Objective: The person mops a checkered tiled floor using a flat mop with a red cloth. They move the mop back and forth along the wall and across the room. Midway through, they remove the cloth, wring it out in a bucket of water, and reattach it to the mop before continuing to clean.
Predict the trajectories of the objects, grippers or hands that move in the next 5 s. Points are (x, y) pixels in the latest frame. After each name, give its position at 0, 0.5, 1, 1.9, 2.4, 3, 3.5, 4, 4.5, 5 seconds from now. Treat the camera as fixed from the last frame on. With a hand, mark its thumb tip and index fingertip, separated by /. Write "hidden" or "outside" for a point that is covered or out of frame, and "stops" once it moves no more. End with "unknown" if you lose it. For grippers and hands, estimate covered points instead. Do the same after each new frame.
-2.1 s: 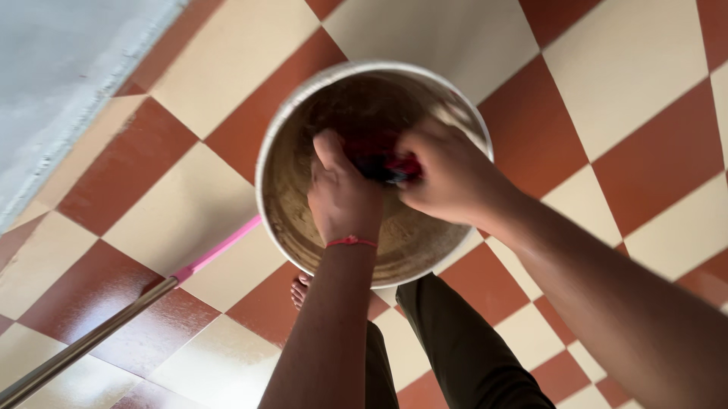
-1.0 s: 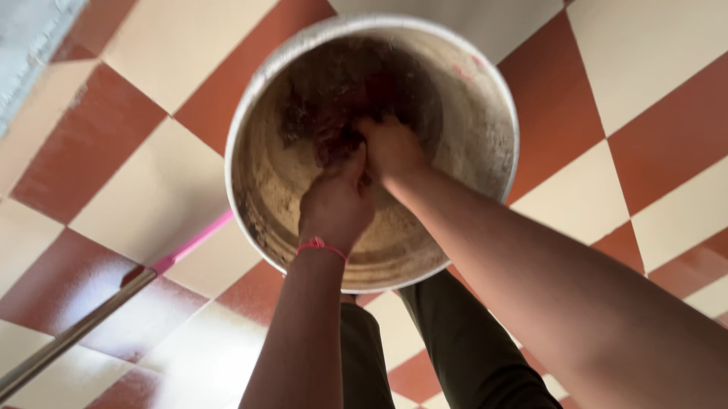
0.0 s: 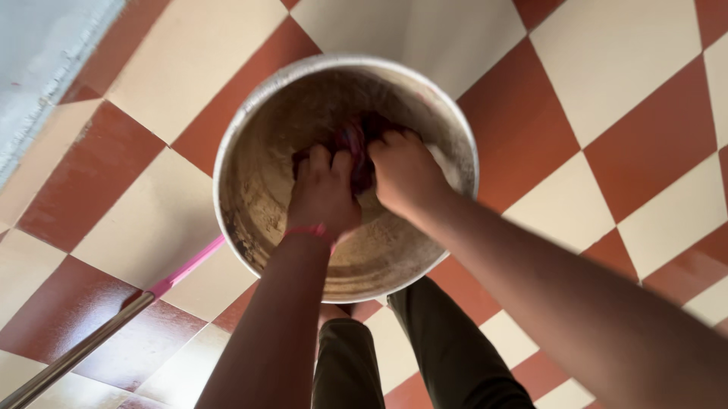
red patterned cloth: (355, 150) (369, 213) (431, 169) (413, 169) (385, 170) (412, 219) (454, 159) (330, 182) (401, 229) (577, 147)
left hand: (346, 202)/(345, 168) (373, 245)/(376, 199) (366, 194)/(382, 116) (430, 282)/(417, 269) (409, 260)/(401, 223) (425, 264)/(426, 266) (395, 168)/(463, 177) (394, 204)/(393, 174) (420, 258)/(422, 239) (488, 165)/(499, 170)
right hand: (388, 170)/(379, 160) (365, 235)/(338, 158) (425, 225)/(397, 191) (401, 218)/(410, 204) (398, 223)/(399, 212) (394, 204)/(398, 195) (404, 182)/(394, 164) (420, 237)/(412, 207) (375, 196)/(383, 203) (483, 136)/(469, 133)

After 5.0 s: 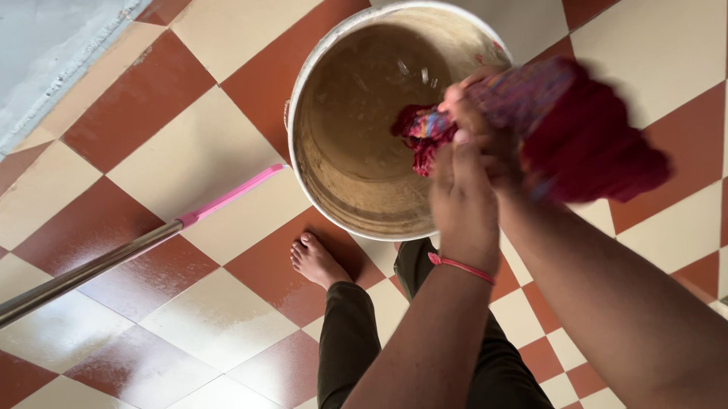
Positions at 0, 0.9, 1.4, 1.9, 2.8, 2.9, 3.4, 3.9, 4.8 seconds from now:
red patterned cloth: (552, 125) (555, 89) (538, 84) (501, 163) (435, 158) (454, 171) (449, 154) (483, 168) (422, 186)
left hand: (470, 139)/(476, 150) (428, 100)/(438, 106) (421, 105)/(432, 118) (466, 163)/(492, 185) (396, 169)/(408, 155) (418, 199)/(415, 167) (405, 200)/(369, 158) (406, 224)/(407, 201) (339, 209)/(335, 200)
right hand: (471, 108)/(457, 105) (492, 107)/(511, 89) (448, 143)/(458, 129) (434, 237)/(432, 200) (400, 248)/(410, 205) (393, 273)/(402, 236) (473, 184)/(495, 134) (567, 183)/(578, 167) (563, 184)/(570, 170)

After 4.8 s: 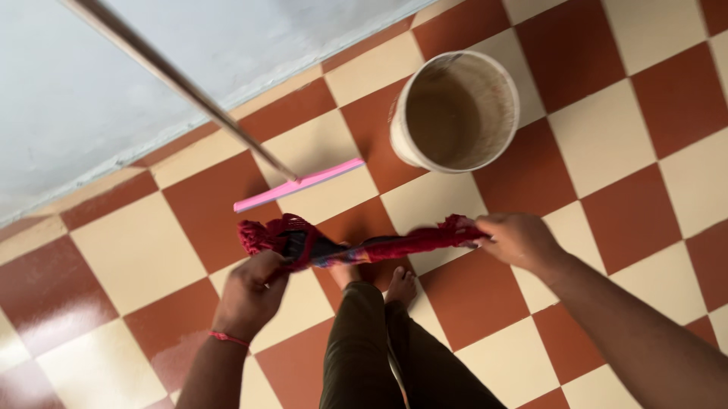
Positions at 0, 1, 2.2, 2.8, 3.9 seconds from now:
red patterned cloth: (358, 249) (338, 236) (319, 129) (326, 104) (341, 122)
pink flat mop with metal handle: (205, 102) (205, 102) (176, 107) (364, 154) (425, 184)
left hand: (286, 271)/(282, 264) (246, 285)/(245, 277) (199, 109)/(164, 94) (374, 152)/(374, 137) (456, 203)/(455, 185)
right hand: (479, 242)/(482, 231) (420, 186)/(418, 179) (424, 192)/(418, 187) (439, 146)/(410, 157) (472, 209)/(464, 215)

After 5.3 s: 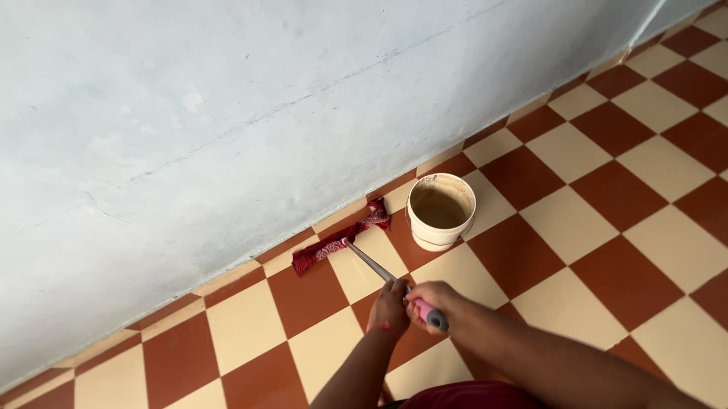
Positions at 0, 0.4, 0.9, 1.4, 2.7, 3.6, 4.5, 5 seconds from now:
red patterned cloth: (340, 240) (366, 227) (360, 229) (347, 210) (337, 252) (320, 271) (277, 288) (260, 275)
pink flat mop with metal handle: (382, 273) (402, 261) (402, 253) (389, 248) (379, 280) (355, 283) (327, 306) (314, 300)
left hand: (409, 302)/(408, 284) (426, 299)/(428, 281) (438, 289)/(437, 275) (425, 294)/(425, 279) (418, 316)/(415, 302) (394, 305)/(393, 293) (379, 327)/(376, 317) (365, 332)/(362, 317)
right hand: (411, 296)/(412, 296) (426, 291)/(428, 292) (445, 282)/(444, 287) (434, 291)/(428, 294) (419, 312)/(414, 299) (399, 297)/(399, 310) (386, 322)/(389, 328) (377, 328)/(376, 329)

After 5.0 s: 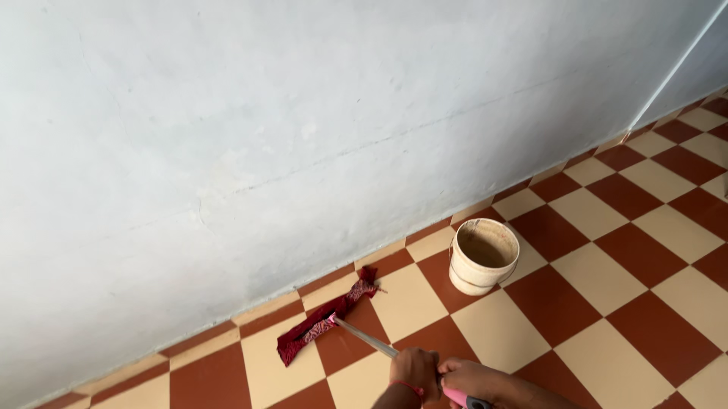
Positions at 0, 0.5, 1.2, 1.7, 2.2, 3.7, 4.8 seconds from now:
red patterned cloth: (328, 314) (320, 324) (322, 331) (333, 338) (363, 336) (428, 357) (340, 383)
pink flat mop with metal handle: (379, 345) (379, 344) (384, 351) (404, 370) (432, 383) outside outside
left hand: (434, 383)/(429, 368) (440, 371)/(425, 356) (442, 374)/(433, 367) (465, 399)/(462, 391) outside outside outside
right hand: (446, 381)/(440, 383) (446, 361)/(438, 355) (448, 368)/(451, 384) (482, 401)/(468, 388) outside outside outside

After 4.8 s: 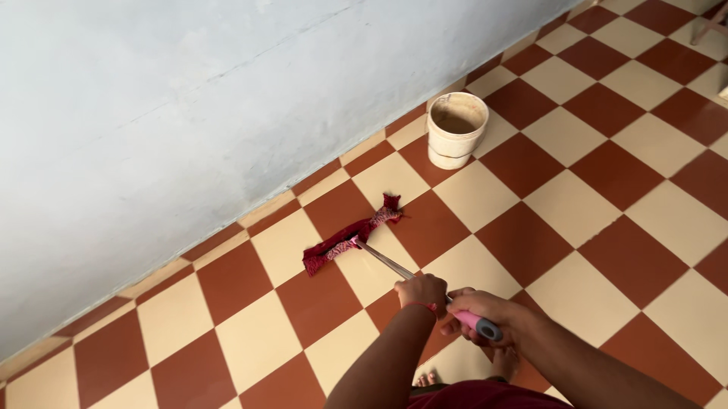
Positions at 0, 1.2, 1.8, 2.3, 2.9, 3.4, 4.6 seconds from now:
red patterned cloth: (353, 234) (364, 293) (365, 287) (385, 292) (377, 287) (389, 296) (355, 282)
pink flat mop with metal handle: (398, 269) (438, 318) (421, 315) (433, 307) (430, 315) (443, 321) (424, 307)
left hand: (438, 315)/(432, 303) (508, 343)/(502, 338) (475, 355)/(465, 342) (474, 326)/(467, 314) (478, 347)/(474, 326) (494, 354)/(485, 335) (480, 330)/(474, 318)
right hand: (453, 307)/(448, 302) (527, 334)/(521, 343) (489, 341)/(486, 362) (480, 317)/(483, 326) (482, 337)/(487, 350) (491, 342)/(501, 358) (503, 329)/(504, 342)

